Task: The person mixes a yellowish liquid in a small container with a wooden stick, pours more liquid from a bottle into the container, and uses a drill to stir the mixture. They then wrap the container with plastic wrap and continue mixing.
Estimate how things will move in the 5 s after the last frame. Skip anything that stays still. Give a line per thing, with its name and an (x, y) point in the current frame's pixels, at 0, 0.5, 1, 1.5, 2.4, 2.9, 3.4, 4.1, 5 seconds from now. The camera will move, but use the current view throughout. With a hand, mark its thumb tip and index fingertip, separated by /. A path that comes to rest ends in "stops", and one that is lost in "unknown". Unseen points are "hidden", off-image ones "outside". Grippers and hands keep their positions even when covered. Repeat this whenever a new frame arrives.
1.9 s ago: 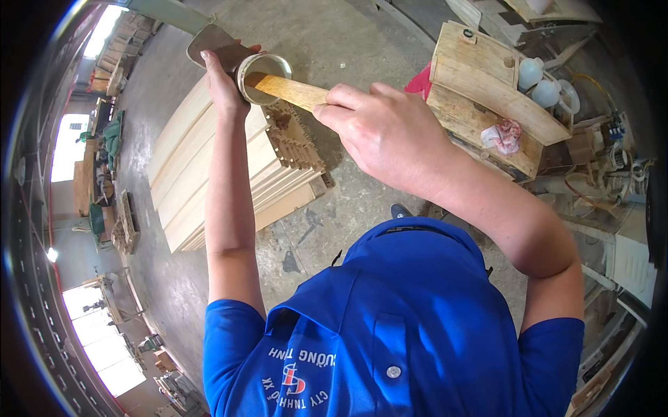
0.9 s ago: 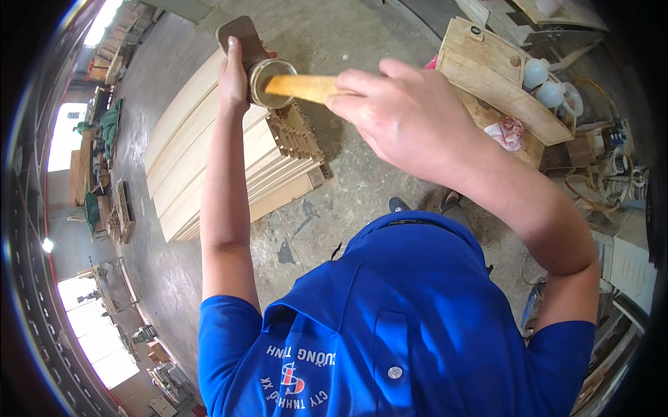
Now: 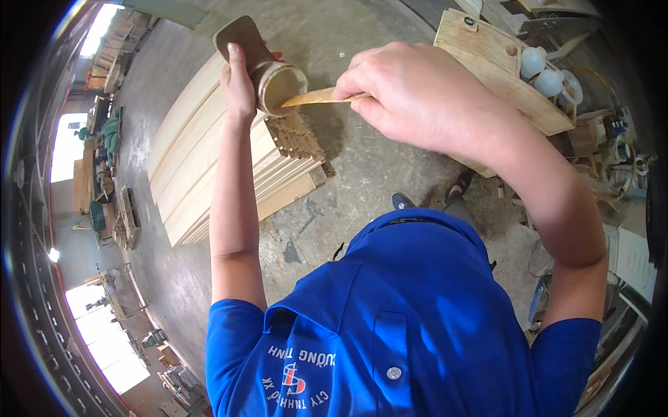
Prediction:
small mixing cup with wooden handle: (274, 83) (265, 78) (266, 89) (265, 87) (234, 60) (187, 37) (203, 28) (318, 39) (307, 107)
flat wooden stirring stick: (326, 96) (323, 98) (317, 98) (325, 99) (351, 90) (296, 100) (266, 89) (363, 33) (423, 61)
left hand: (232, 44)/(266, 44) (217, 41)/(253, 39) (227, 47)/(259, 50) (221, 41)/(259, 43) (154, 36)/(210, 12) (85, 101)/(125, 12) (133, 100)/(141, 43) (278, 44)/(304, 23) (283, 102)/(281, 113)
right hand: (370, 95)/(360, 92) (367, 112)/(362, 111) (355, 100)/(348, 101) (373, 99)/(347, 96) (401, 106)/(374, 82) (370, 125)/(337, 98) (316, 115)/(290, 97) (399, 46)/(384, 44) (435, 64)/(431, 62)

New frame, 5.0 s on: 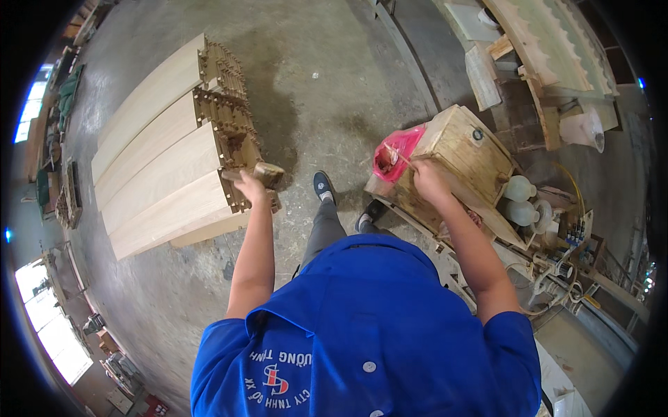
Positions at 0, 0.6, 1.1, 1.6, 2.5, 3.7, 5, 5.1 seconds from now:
small mixing cup with wooden handle: (265, 174) (264, 168) (274, 163) (283, 172) (283, 169) (287, 166) (447, 152) (447, 151)
flat wooden stirring stick: (405, 160) (386, 164) (392, 175) (392, 151) (399, 169) (402, 169) (544, 240) (550, 232)
left hand: (240, 168)/(236, 173) (238, 158)/(238, 158) (250, 151)/(255, 151) (258, 158)/(265, 161) (262, 153)/(269, 156) (270, 144)/(278, 149) (434, 136)/(434, 137) (432, 135)/(435, 138)
right hand: (416, 170)/(412, 161) (391, 171)/(390, 170) (398, 183)/(394, 179) (400, 156)/(399, 154) (401, 183)/(402, 184) (408, 174)/(411, 171) (552, 252)/(555, 250) (561, 244)/(563, 243)

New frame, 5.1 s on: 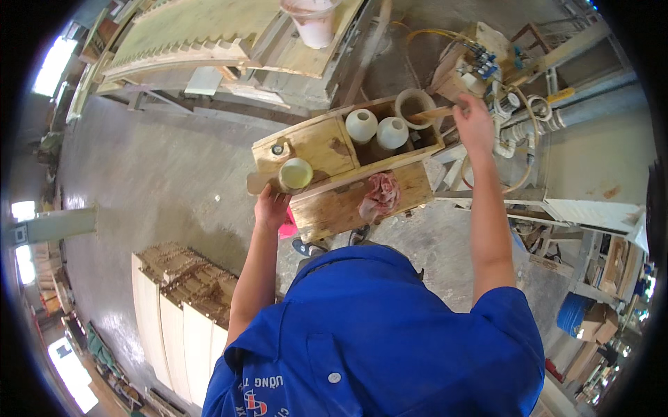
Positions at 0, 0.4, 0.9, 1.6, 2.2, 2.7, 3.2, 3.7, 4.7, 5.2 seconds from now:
small mixing cup with wooden handle: (292, 176) (287, 181) (278, 172) (262, 185) (303, 174) (304, 180) (304, 177) (306, 174) (281, 171) (292, 167)
plastic bottle of clear liquid: (392, 133) (397, 134) (402, 132) (439, 119) (363, 157) (333, 159) (318, 148) (336, 142) (353, 168) (366, 182)
left hand: (268, 184)/(274, 181) (264, 187)/(274, 180) (260, 194)/(271, 185) (233, 185)/(248, 168) (254, 166)/(267, 154) (255, 168)/(271, 159) (247, 163)/(267, 149) (242, 163)/(266, 144) (225, 173)/(245, 149) (236, 167)/(258, 145)
right hand: (458, 106)/(461, 101) (396, 149)/(415, 134) (388, 137)/(415, 121) (437, 151)/(448, 92) (440, 145)/(353, 100) (411, 134)/(312, 110) (396, 118)/(292, 102) (407, 137)/(319, 92) (397, 185)/(356, 130) (404, 208)/(366, 151)

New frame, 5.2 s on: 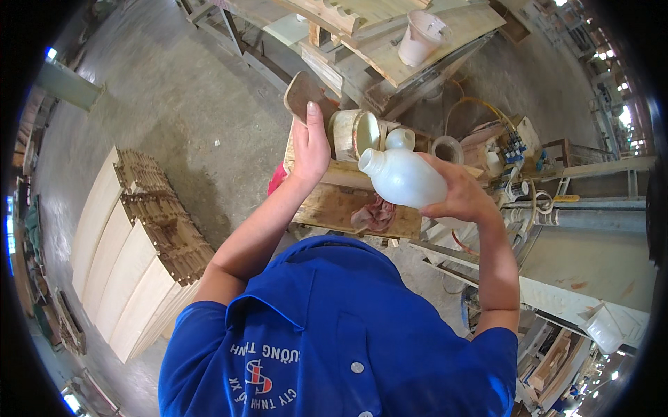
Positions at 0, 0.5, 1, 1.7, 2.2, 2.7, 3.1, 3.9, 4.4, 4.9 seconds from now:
small mixing cup with wooden handle: (352, 134) (324, 151) (287, 158) (273, 163) (248, 167) (289, 126) (301, 117) (286, 129) (292, 134) (292, 134)
plastic bottle of clear liquid: (409, 178) (438, 177) (428, 159) (419, 164) stops
plastic bottle of amber liquid: (400, 140) (400, 140) (400, 140) (402, 141) (450, 122) (406, 74) (380, 62) (325, 61) (319, 62) (319, 65)
left hand: (307, 104)/(330, 101) (288, 133)/(307, 134) (254, 151)/(275, 149) (237, 156)/(264, 150) (217, 159)/(244, 150) (250, 114)/(278, 112) (269, 106)/(287, 106) (263, 116)/(277, 113) (270, 119)/(285, 121) (270, 120)/(286, 121)
right hand: (427, 215)/(416, 156) (430, 190)/(444, 161) (409, 163)/(431, 154) (389, 134)/(423, 142) (453, 126)/(494, 131) (424, 105)/(429, 49) (413, 80)/(358, 36) (359, 76)/(308, 40) (355, 73)/(303, 39) (360, 76)/(306, 40)

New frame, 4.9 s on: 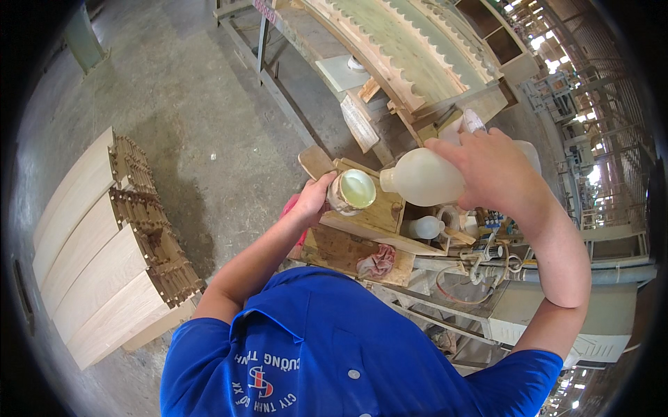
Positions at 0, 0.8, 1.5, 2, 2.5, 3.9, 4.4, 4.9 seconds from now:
small mixing cup with wooden handle: (350, 191) (352, 193) (359, 194) (362, 195) stops
plastic bottle of amber liquid: (447, 174) (447, 176) (448, 182) (445, 187) (442, 190) (436, 193) (433, 192) (427, 198)
left hand: (334, 173)/(343, 176) (336, 172)/(343, 175) (342, 169)/(350, 174) (347, 169)/(355, 173) (349, 172)/(356, 173) (351, 172)/(358, 173) stops
right hand: (468, 192)/(440, 146) (466, 191)/(439, 147) (470, 203)/(441, 151) (461, 205)/(439, 157) (461, 208)/(437, 161) (454, 215)/(432, 164) (452, 214)/(431, 165) (441, 223)/(425, 173)

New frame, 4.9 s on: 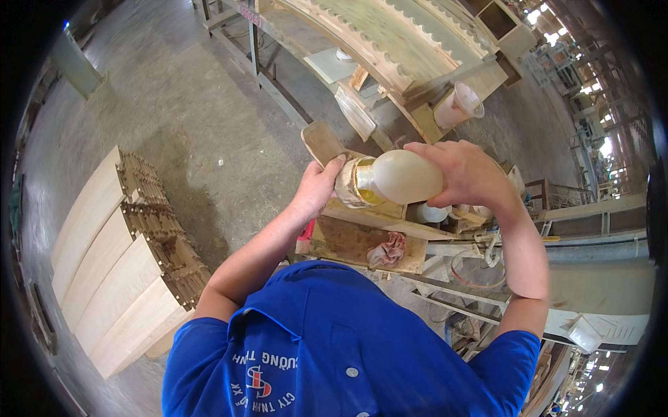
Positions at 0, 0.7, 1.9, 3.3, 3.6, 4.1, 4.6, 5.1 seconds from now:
small mixing cup with wooden handle: (356, 181) (344, 187) (268, 197) (460, 366) (480, 360) (480, 340) (461, 315) (465, 305)
plastic bottle of amber liquid: (417, 176) (438, 205) (432, 188) (500, 309) hidden hidden hidden hidden
left hand: (342, 157)/(351, 158) (328, 173)/(336, 169) (258, 186)/(272, 186) (459, 369)/(463, 365) (482, 359)/(482, 359) (483, 334)/(484, 335) (461, 312)/(463, 311) (465, 302)/(468, 302)
right hand: (435, 201)/(410, 150) (438, 212)/(437, 187) (415, 187)/(436, 197) (409, 399)/(416, 396) (431, 404)/(433, 402) (463, 365)/(465, 363) (454, 337)/(460, 330) (449, 331)/(457, 323)

